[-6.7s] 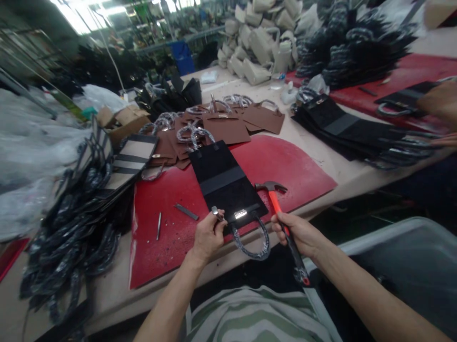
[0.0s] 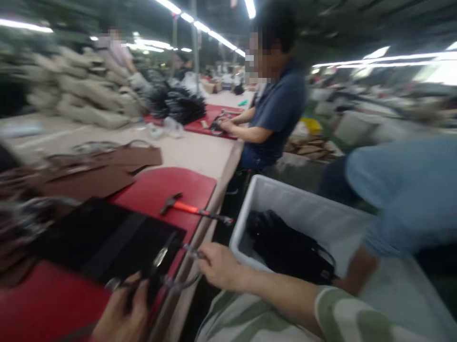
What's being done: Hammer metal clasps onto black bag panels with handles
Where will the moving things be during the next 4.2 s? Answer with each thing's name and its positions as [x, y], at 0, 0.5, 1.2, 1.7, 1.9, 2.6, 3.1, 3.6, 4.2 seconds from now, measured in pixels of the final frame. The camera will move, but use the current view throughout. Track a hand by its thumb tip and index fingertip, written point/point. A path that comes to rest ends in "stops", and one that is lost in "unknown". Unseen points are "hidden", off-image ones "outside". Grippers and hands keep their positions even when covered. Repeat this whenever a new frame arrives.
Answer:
black bag panel with handles: [111, 242] [124, 241] [130, 239] [123, 242] [121, 243] [120, 243] [121, 242] [120, 246] [117, 249]
two-pronged metal punch: [123, 284] [113, 297] [100, 295] [102, 289] [118, 265] [132, 256] [134, 257] [137, 255] [133, 253]
left hand: [148, 278]/[145, 271] [130, 284]/[131, 279] [128, 278]/[129, 274] [128, 274]/[129, 269] [142, 255]/[144, 252] [153, 250]/[154, 246] [155, 252]/[157, 248] [155, 251]/[158, 246] [151, 249]/[154, 245]
right hand: [200, 265]/[200, 265] [186, 259]/[190, 267] [182, 251]/[184, 251] [169, 248]/[170, 249] [169, 250]/[171, 252] [167, 251]/[171, 255] [169, 252]/[171, 256] [173, 256]/[175, 258] [170, 255]/[172, 257]

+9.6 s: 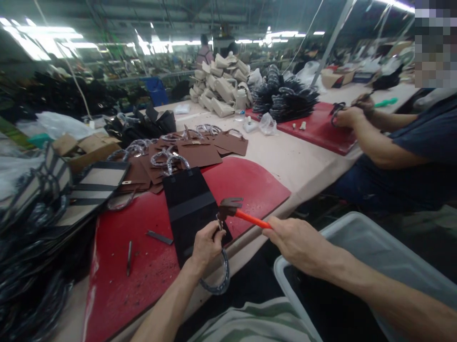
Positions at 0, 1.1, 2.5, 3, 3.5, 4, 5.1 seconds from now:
orange-handled claw hammer: [261, 223] [252, 198] stops
two-pronged metal punch: [220, 221] [169, 216] [117, 244] stops
left hand: [222, 229]/[225, 227] [182, 217]/[183, 221] [191, 248]/[193, 246] [180, 258]/[193, 255] [179, 259]/[192, 257] [182, 259]/[191, 257] [153, 240]/[160, 240]
right hand: [264, 223]/[273, 233] [227, 234]/[222, 217] [221, 231]/[217, 232] [224, 233]/[223, 238] [218, 240]/[215, 238] stops

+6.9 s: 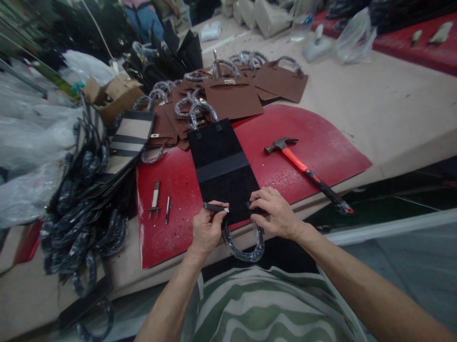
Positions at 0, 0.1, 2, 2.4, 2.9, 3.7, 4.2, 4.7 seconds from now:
orange-handled claw hammer: [304, 169] [304, 169] hidden [305, 208] [286, 183] [290, 188] stops
flat dark metal chisel: [215, 207] [216, 208] [229, 204] [228, 205] [225, 206] stops
left hand: [222, 210]/[224, 206] [223, 210]/[225, 206] [228, 211]/[233, 206] [229, 212]/[233, 206] [231, 211]/[233, 206] stops

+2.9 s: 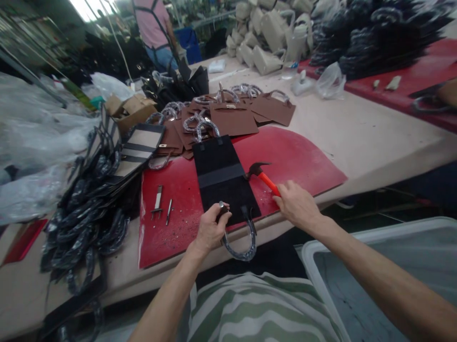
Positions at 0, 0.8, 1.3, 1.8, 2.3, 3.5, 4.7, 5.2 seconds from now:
flat dark metal chisel: [223, 208] [219, 209] [221, 207] [221, 209] [227, 210] [234, 208] [178, 199] [186, 208]
left hand: [228, 213]/[230, 208] [226, 211]/[227, 207] [228, 209]/[230, 206] [228, 211]/[230, 208] [232, 212]/[234, 208] [233, 213]/[237, 209] [187, 202]/[186, 203] [166, 201]/[167, 205]
right hand: [273, 197]/[275, 195] [244, 216]/[240, 202] [244, 217]/[241, 202] [244, 217]/[241, 202] [279, 203]/[281, 197] unknown

